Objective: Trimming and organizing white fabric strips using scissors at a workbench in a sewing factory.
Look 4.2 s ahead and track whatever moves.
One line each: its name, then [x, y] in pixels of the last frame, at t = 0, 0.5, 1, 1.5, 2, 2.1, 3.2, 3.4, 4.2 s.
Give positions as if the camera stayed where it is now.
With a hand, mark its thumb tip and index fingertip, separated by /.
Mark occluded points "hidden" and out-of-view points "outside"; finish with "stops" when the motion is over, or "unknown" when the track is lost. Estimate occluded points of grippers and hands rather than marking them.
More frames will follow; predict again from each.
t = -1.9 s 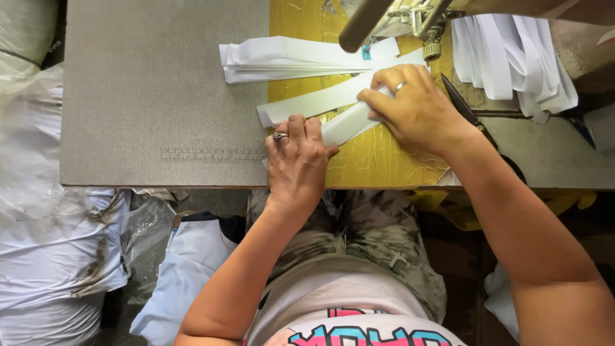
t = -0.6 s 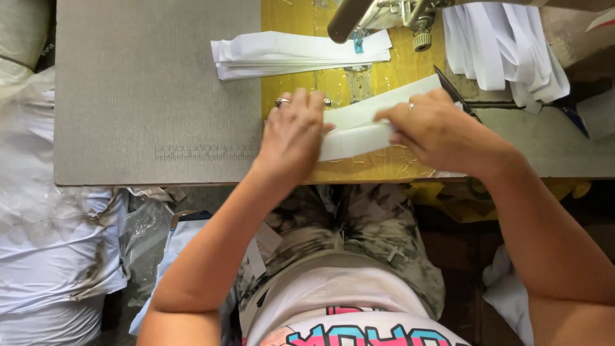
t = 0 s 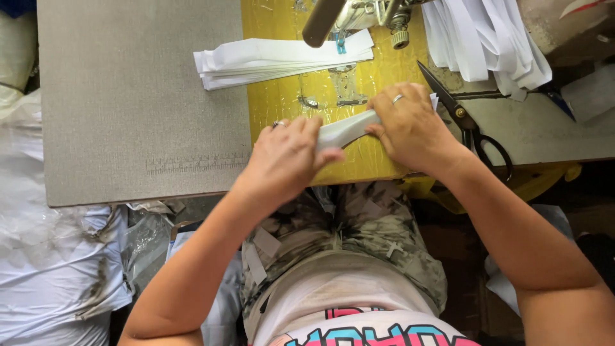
small stack of short white strips: [346, 131] [351, 160] [503, 272] hidden hidden hidden hidden hidden hidden
bunch of long white fabric strips: hidden hidden hidden hidden hidden hidden hidden [473, 73] [446, 159]
left hand: [337, 155]/[319, 124] [300, 167]/[307, 159] [420, 220]/[426, 220] [425, 232]/[437, 221] [433, 231]/[448, 221] [436, 231]/[447, 223] [406, 218]/[417, 208] [416, 164]/[429, 146] [417, 189]/[419, 195]
right hand: [364, 132]/[375, 111] [389, 159]/[381, 144] [545, 248]/[532, 249] [452, 173]/[439, 170] [447, 193]/[435, 192] [449, 199]/[437, 198] [497, 83]/[491, 90] [485, 124]/[484, 137] [519, 144]/[533, 89]

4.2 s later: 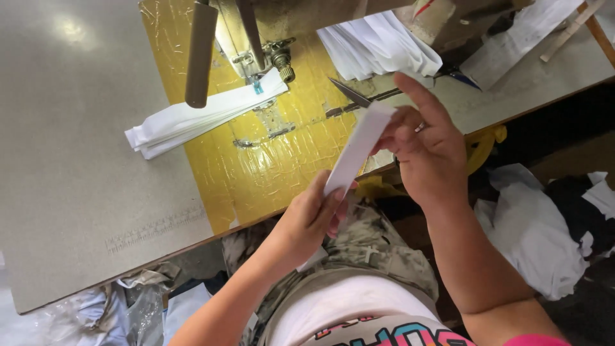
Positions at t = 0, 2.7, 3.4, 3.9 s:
bunch of long white fabric strips: [354, 159] [147, 317] [323, 188] [322, 192]
left hand: [340, 191]/[348, 196] [4, 298]/[26, 312] [352, 161]/[351, 155] [349, 186]/[342, 167]
right hand: [400, 129]/[401, 81] [400, 66]/[381, 48] [419, 154]/[423, 152] [364, 186]/[360, 183]

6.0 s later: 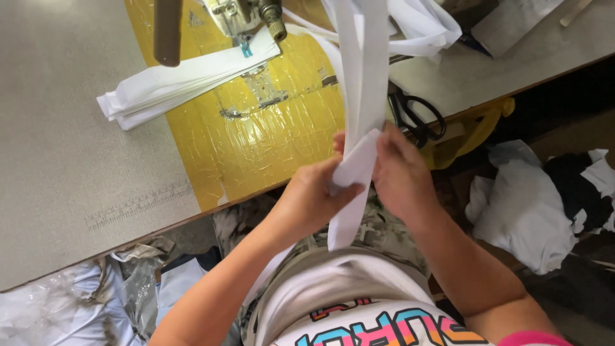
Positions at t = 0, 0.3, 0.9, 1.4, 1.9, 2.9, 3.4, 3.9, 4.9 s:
bunch of long white fabric strips: [360, 159] [358, 159] [363, 153] [325, 155] [340, 104] [129, 174] [126, 185] [133, 192] [199, 167]
left hand: [358, 193]/[349, 176] [336, 228]/[338, 215] [311, 243]/[315, 238] [290, 153]/[320, 115] [334, 158]/[328, 111] unknown
right hand: [379, 133]/[359, 122] [384, 89]/[351, 83] [442, 45]/[420, 37] [358, 147]/[349, 117] [353, 121]/[354, 67] [292, 194]/[294, 181] [289, 193]/[297, 177] [296, 191]/[298, 181] [266, 216]/[258, 200]

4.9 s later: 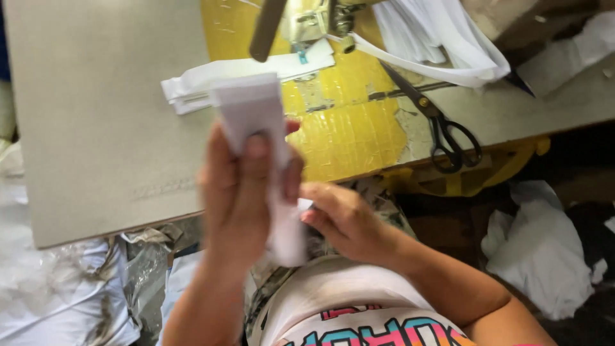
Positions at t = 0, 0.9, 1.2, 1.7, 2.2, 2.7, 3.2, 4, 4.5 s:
black tailor scissors: [430, 111] [420, 240] [409, 230] [407, 231] [406, 236] [425, 218] [396, 141] [473, 184] [422, 130]
bunch of long white fabric strips: [269, 154] [342, 189] [352, 195] [356, 195] [358, 198] [350, 207] [301, 216] [285, 212] [289, 219]
left hand: [266, 147]/[279, 120] [359, 185]/[360, 198] [372, 191]/[374, 205] [374, 196]/[375, 207] [373, 203]/[372, 213] [363, 213]/[359, 223] [308, 226]/[313, 229] [291, 222]/[299, 224] [297, 231]/[289, 237]
right hand: [313, 210]/[304, 195] [453, 281]/[430, 279] [437, 278]/[428, 272] [426, 281]/[426, 274] [413, 283]/[425, 281] [413, 244]/[426, 246] [411, 153]/[422, 146] [455, 177]/[463, 171] [422, 169]/[446, 143]

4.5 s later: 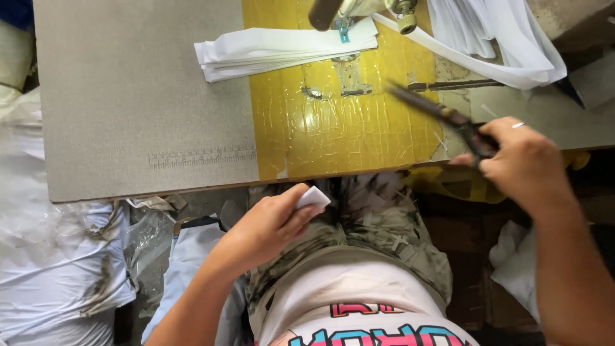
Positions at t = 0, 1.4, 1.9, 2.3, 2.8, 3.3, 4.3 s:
black tailor scissors: [458, 123] [482, 101] [482, 101] [482, 101] [482, 101] [433, 228] [353, 237]
bunch of long white fabric strips: [311, 199] [265, 83] [257, 77] [266, 89] [342, 137] [331, 156] [338, 152]
left hand: [318, 212]/[309, 217] [207, 100]/[198, 118] [197, 80]/[198, 103] [209, 110]/[205, 127] [293, 185]/[290, 201] [303, 190]/[297, 206] [299, 194]/[293, 208]
right hand: [452, 165]/[482, 140] [375, 54]/[382, 39] [376, 53]/[383, 45] [421, 61]/[427, 54] [516, 160]/[516, 135] [462, 259]/[451, 268] [374, 275]/[391, 262]

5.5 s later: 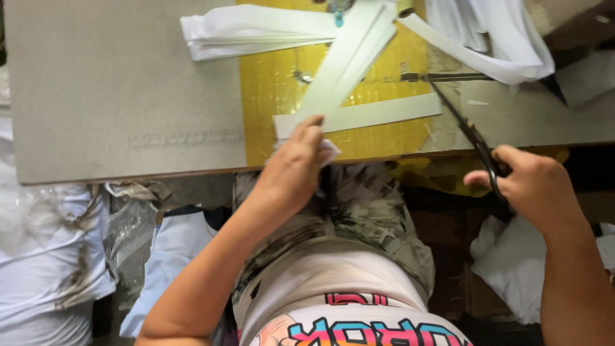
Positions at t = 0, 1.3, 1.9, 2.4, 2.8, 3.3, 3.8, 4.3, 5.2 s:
black tailor scissors: [476, 139] [485, 87] stops
bunch of long white fabric strips: [322, 154] [332, 163] [351, 165] [338, 178] [335, 176] [334, 168] [305, 170] [346, 173] [344, 168]
fanned stack of white strips: [341, 69] [286, 67] stops
left hand: [328, 151]/[320, 142] [339, 163]/[339, 156] [365, 183]/[335, 116] [331, 153]/[316, 98] [342, 161]/[324, 104] [333, 157]/[306, 102] [286, 128]/[253, 84] [339, 151]/[336, 137] [333, 147]/[333, 140]
right hand: [468, 184]/[501, 171] [358, 178]/[361, 146] [365, 175]/[372, 149] [374, 170]/[380, 147] [371, 164]/[380, 146] [369, 166]/[380, 154] [395, 215]/[388, 207] [366, 152]/[374, 118] [372, 144]/[375, 118]

